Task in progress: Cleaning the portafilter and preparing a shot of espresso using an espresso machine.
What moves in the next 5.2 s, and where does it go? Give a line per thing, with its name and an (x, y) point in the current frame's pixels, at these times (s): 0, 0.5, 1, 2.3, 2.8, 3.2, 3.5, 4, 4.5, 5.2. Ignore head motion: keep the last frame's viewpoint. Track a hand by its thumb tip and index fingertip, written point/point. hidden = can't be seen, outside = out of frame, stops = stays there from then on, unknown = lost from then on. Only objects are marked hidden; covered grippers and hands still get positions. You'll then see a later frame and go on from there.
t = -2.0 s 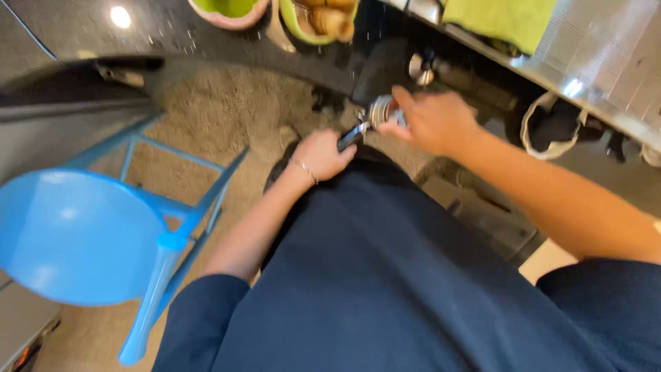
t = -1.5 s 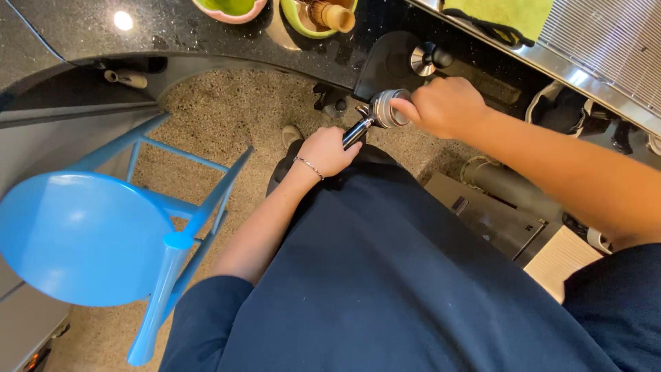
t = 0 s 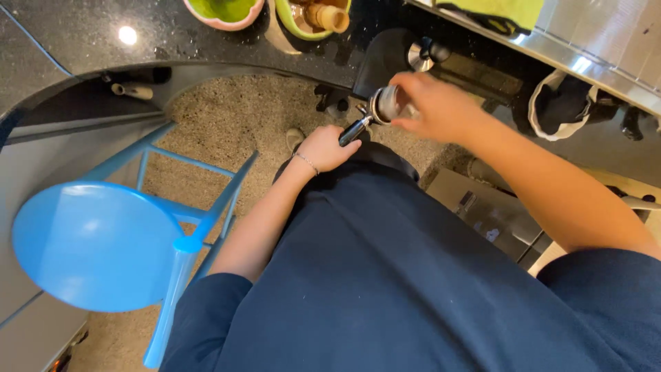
black-handled portafilter: (369, 119) (366, 125) (410, 159) outside outside outside outside outside outside hidden
round metal coffee distributor and tamper: (395, 102) (379, 63) (455, 16) stops
left hand: (357, 146)/(340, 148) (360, 150)/(346, 156) (383, 176)/(366, 171) (650, 148)/(634, 127) (639, 60)/outside outside outside outside outside outside
right hand: (396, 125)/(395, 83) (393, 71)/(372, 52) (413, 184)/(402, 149) (632, 159)/(597, 140) outside/(660, 13) outside outside outside outside outside

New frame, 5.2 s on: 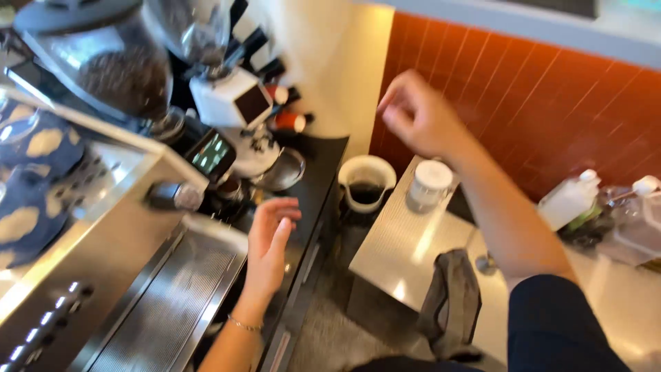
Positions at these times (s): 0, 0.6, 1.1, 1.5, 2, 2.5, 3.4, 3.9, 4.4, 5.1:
clear ribbed drinking glass: hidden hidden hidden (295, 273) (222, 345) outside outside outside outside outside
left hand: (285, 220)/(290, 207) (322, 177)/(314, 157) (269, 264)/(245, 245) outside outside outside outside outside outside outside
right hand: (386, 112)/(389, 100) outside unknown

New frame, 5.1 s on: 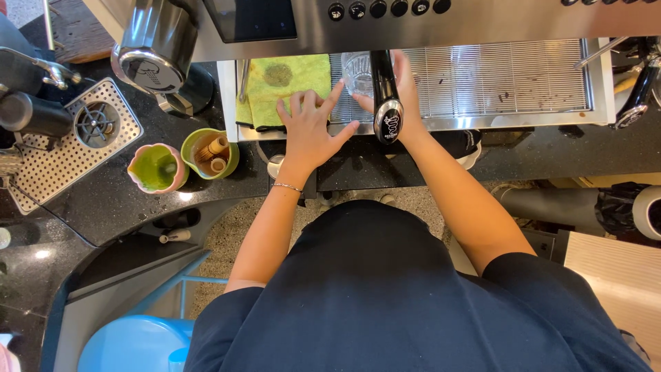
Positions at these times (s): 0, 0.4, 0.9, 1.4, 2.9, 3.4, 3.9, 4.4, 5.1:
black-handled portafilter: (646, 83) (646, 83) (646, 83) hidden (651, 86) outside outside outside outside
left hand: (357, 125)/(340, 82) (360, 125)/(343, 85) (359, 130)/(347, 94) (429, 207)/(430, 204) outside/(637, 47) unknown
right hand: (353, 98)/(383, 51) (355, 100)/(386, 54) (365, 110)/(405, 50) (558, 157)/(543, 154) (590, 123)/(584, 123) (602, 124)/(593, 122) (607, 123)/(595, 122) (606, 125)/(594, 125) (633, 131)/(608, 120)

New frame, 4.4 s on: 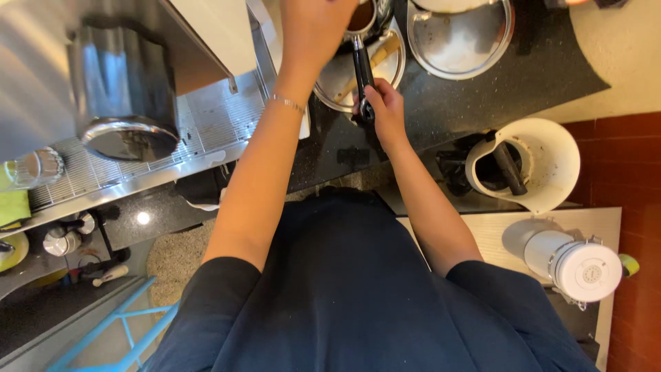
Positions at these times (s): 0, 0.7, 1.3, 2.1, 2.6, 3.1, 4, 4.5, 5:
black-handled portafilter: (358, 45) (363, 49) (367, 76) (385, 157) (375, 132) (351, 64) (362, 40) (362, 40) (360, 35)
left hand: outside (381, 88)/(382, 86) (377, 105)/(365, 119) (365, 188)/(345, 193) (368, 166)/(356, 175) (366, 95)/(365, 110) (376, 66)/(378, 84) (376, 69)/(379, 79) (378, 68)/(376, 74)
right hand: (367, 88)/(361, 89) (394, 86)/(375, 77) (480, 79)/(459, 89) (512, 92)/(403, 83) (548, 43)/(468, 7) outside outside outside (492, 6)/outside

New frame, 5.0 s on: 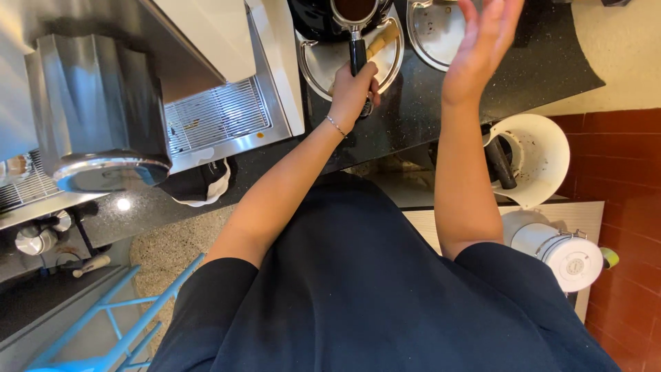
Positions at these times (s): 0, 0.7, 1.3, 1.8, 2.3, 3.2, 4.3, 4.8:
black-handled portafilter: (356, 37) (362, 141) (196, 259) (70, 316) (51, 309) (47, 303) (34, 302) (33, 302)
round metal coffee distributor and tamper: (35, 240) (35, 240) (35, 240) (35, 240) (35, 240) outside (49, 264) (49, 265)
left hand: (372, 69)/(370, 75) (366, 177)/(352, 178) (199, 295)/(192, 294) (87, 330)/(92, 334) (67, 318)/(73, 324) (48, 313)/(69, 317) (32, 312)/(59, 315) (33, 312)/(59, 317)
right hand: (495, 14)/outside (445, 110)/(394, 56) (327, 185)/(303, 179) (78, 275)/(74, 269) outside outside (22, 286)/(23, 276) (28, 292)/(22, 281)

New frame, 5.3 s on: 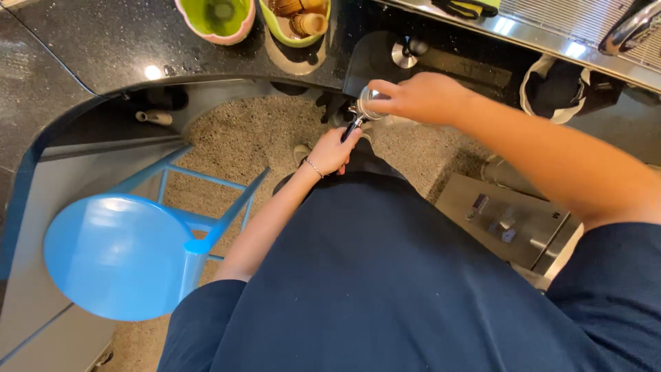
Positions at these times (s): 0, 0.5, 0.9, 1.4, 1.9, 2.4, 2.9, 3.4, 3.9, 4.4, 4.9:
round metal coffee distributor and tamper: (374, 101) (377, 103) (373, 100) (374, 97) (414, 90) (424, 85) (408, 88) (392, 93) (385, 97) (384, 101) (384, 111)
right hand: (395, 117)/(365, 105) (374, 111)/(400, 89) (392, 114)/(374, 93) (380, 120)/(383, 82) (406, 111)/(429, 69) (413, 106)/(431, 65) (400, 102)/(411, 74) (390, 114)/(395, 73) (387, 119)/(392, 76) (386, 124)/(386, 78) (384, 133)/(381, 89)

